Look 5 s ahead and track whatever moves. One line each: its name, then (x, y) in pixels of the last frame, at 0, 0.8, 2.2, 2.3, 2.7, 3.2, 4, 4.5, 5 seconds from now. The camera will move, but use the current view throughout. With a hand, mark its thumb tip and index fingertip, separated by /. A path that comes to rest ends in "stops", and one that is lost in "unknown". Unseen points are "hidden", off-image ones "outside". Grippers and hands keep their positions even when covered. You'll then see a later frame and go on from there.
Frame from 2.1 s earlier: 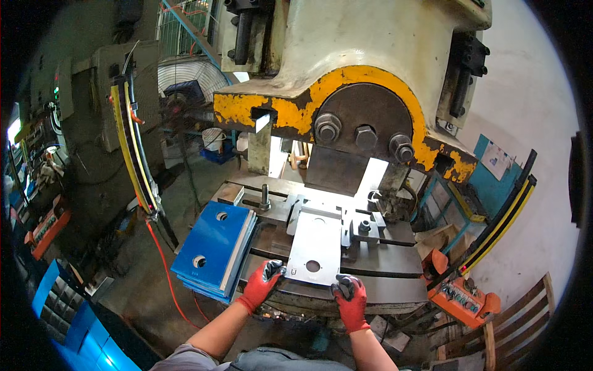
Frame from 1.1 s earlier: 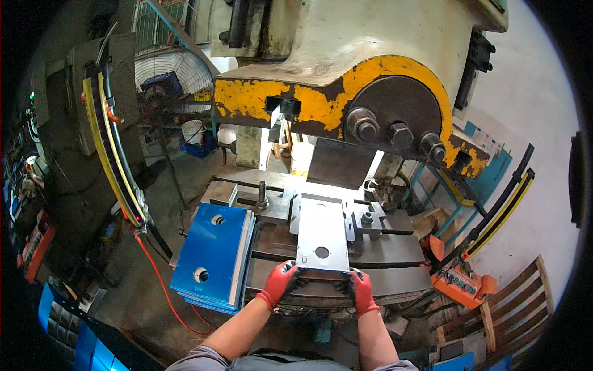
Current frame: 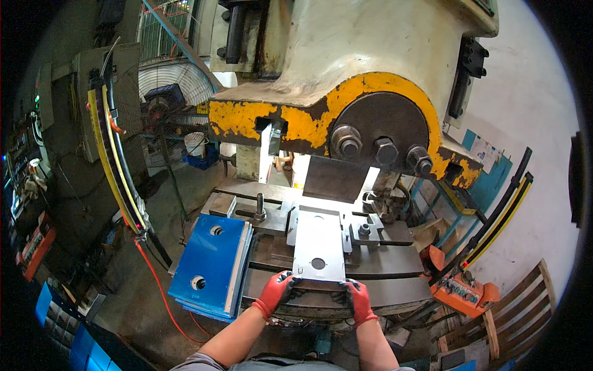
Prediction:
blue and silver metal plate with two holes: (319, 246) hidden (321, 294) (324, 306) (320, 280) (324, 256) (323, 233) stops
left hand: (293, 275)/(297, 278) (293, 278)/(290, 273) (277, 312)/(285, 306) (265, 305)/(280, 306) (261, 275)/(281, 269) (303, 291)/(287, 265) (299, 256)/(302, 258) stops
right hand: (344, 284)/(343, 283) (344, 282)/(342, 283) (375, 275)/(373, 268) (367, 279)/(363, 265) (347, 292)/(357, 279) (340, 283)/(350, 273) (341, 263)/(341, 268) stops

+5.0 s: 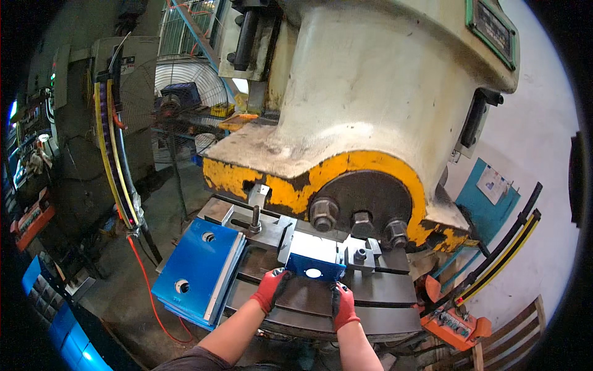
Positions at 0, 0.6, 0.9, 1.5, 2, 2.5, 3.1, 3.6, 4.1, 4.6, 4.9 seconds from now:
blue and silver metal plate with two holes: (314, 257) (316, 254) (316, 254) (319, 247) (331, 294) (398, 305) stops
blue and silver metal plate with two holes: (196, 263) (196, 263) (196, 263) (196, 263) (196, 263) (193, 263) (263, 275) (306, 293) (312, 274) (311, 267) (311, 266)
left hand: (287, 272)/(291, 275) (290, 275)/(290, 275) (290, 271)/(267, 257) (300, 254)/(295, 242) (245, 310)/(239, 290) (152, 294)/(146, 286) (250, 324)/(246, 310) (319, 350)/(331, 343) (304, 292)/(304, 271) (283, 300)/(284, 296) (283, 296)/(287, 295)
right hand: (335, 283)/(332, 286) (333, 283)/(330, 284) (333, 284)/(330, 283) (325, 292)/(349, 283) (358, 301)/(365, 297) (415, 318)/(423, 312) (388, 305)/(406, 297) (355, 317)/(367, 310) (320, 319)/(339, 305) (326, 310)/(324, 305) (328, 309)/(322, 310)

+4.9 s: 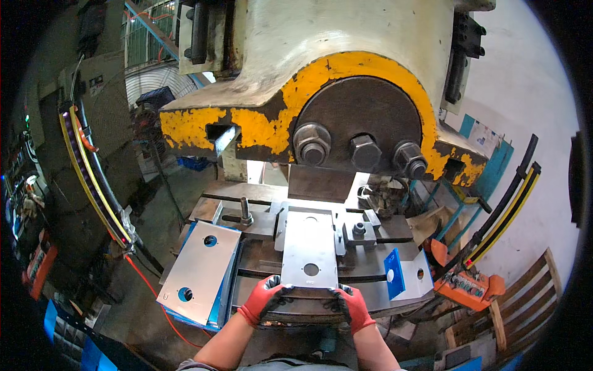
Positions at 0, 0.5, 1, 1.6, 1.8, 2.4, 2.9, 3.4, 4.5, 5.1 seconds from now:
blue and silver metal plate with two holes: (310, 249) (311, 248) (311, 255) (312, 243) (311, 241) (312, 298) (304, 300) (310, 266) (311, 237) (313, 239)
left hand: (286, 285)/(290, 284) (285, 286)/(289, 283) (288, 287)/(289, 280) (288, 270)/(287, 276) (293, 273)/(288, 274) (263, 316)/(268, 312) (246, 267)/(271, 270) (288, 300)/(281, 281) (289, 260)/(291, 261) (290, 260)/(293, 261)
right hand: (335, 290)/(330, 292) (334, 290)/(329, 291) (337, 290)/(333, 292) (334, 288)/(331, 288) (335, 287)/(332, 286) (364, 278)/(362, 269) (358, 318)/(358, 296) (332, 298)/(342, 287) (336, 262)/(331, 267) (338, 262)/(336, 267)

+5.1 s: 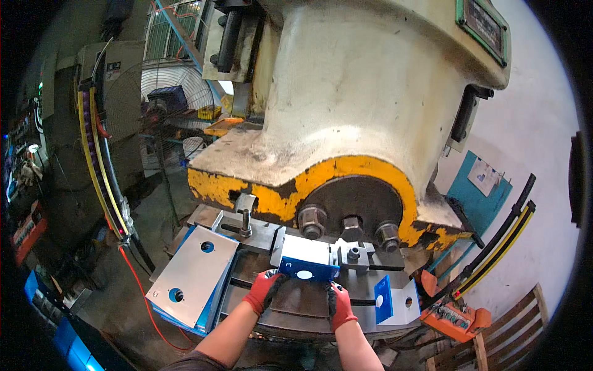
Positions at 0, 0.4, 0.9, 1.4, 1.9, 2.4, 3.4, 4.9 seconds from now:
blue and silver metal plate with two holes: (308, 258) (308, 255) (309, 251) (318, 262) (416, 272) (403, 295) stops
blue and silver metal plate with two holes: (193, 274) (193, 274) (193, 274) (193, 274) (192, 271) (190, 270) (282, 284) (304, 267)
left hand: (283, 275)/(286, 277) (284, 277)/(285, 276) (284, 272)/(260, 256) (291, 264)/(291, 256) (162, 288)/(160, 287) (153, 293)/(151, 284) (245, 315)/(241, 306) (278, 299)/(281, 298)
right hand: (330, 282)/(326, 287) (328, 281)/(326, 286) (328, 284)/(326, 284) (328, 293)/(342, 282) (420, 297)/(421, 294) (414, 306)/(409, 316) (327, 330)/(344, 312) (322, 309)/(317, 309)

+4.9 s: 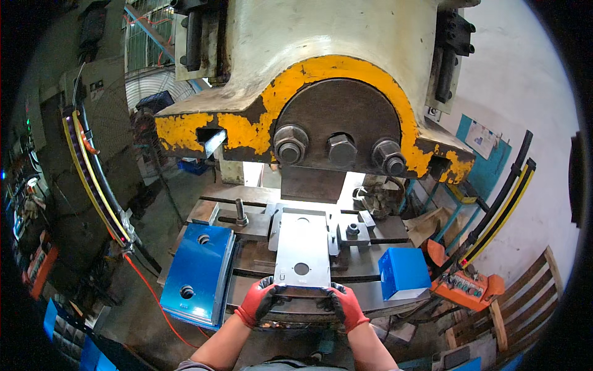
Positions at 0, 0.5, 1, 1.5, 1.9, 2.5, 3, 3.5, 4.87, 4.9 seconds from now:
blue and silver metal plate with two holes: (303, 249) (304, 249) (303, 255) (302, 243) (303, 236) (294, 290) (300, 299) (306, 265) (305, 237) (304, 237)
left hand: (280, 284)/(284, 283) (281, 284)/(285, 282) (281, 286)/(284, 283) (283, 281)/(286, 280) (288, 261)/(290, 265) (264, 318)/(266, 309) (236, 277)/(264, 279) (282, 296)/(272, 276) (281, 258)/(286, 261) (282, 258)/(286, 261)
right hand: (328, 290)/(323, 291) (329, 290)/(324, 291) (331, 289)/(325, 292) (329, 287)/(325, 289) (325, 288)/(324, 289) (357, 279)/(355, 272) (338, 302)/(342, 283) (330, 291)/(340, 280) (331, 262)/(327, 265) (331, 262)/(328, 265)

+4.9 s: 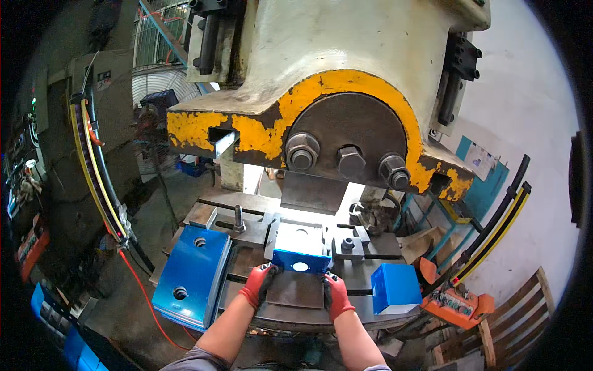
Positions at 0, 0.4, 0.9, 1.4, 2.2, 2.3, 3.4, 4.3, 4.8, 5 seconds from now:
blue and silver metal plate with two holes: (301, 248) (301, 248) (305, 245) (305, 245) (305, 244) (306, 255) (398, 278) (403, 281) stops
blue and silver metal plate with two holes: (190, 271) (190, 271) (190, 271) (190, 271) (190, 271) (190, 271) (188, 269) (267, 260) (296, 278) (298, 276)
left hand: (276, 266)/(280, 269) (277, 267)/(281, 270) (279, 270)/(281, 272) (274, 268)/(258, 261) (291, 259)/(285, 249) (306, 285)/(304, 271) (151, 291)/(150, 286) (255, 305)/(252, 289) (323, 317)/(327, 300) (321, 321)/(322, 294)
right hand: (325, 274)/(321, 277) (325, 275)/(321, 277) (326, 275)/(323, 278) (325, 276)/(323, 274) (333, 279)/(335, 271) (334, 288)/(344, 277) (421, 292)/(428, 287) (367, 303)/(380, 293) (347, 308)/(356, 300) (331, 319)/(340, 305)

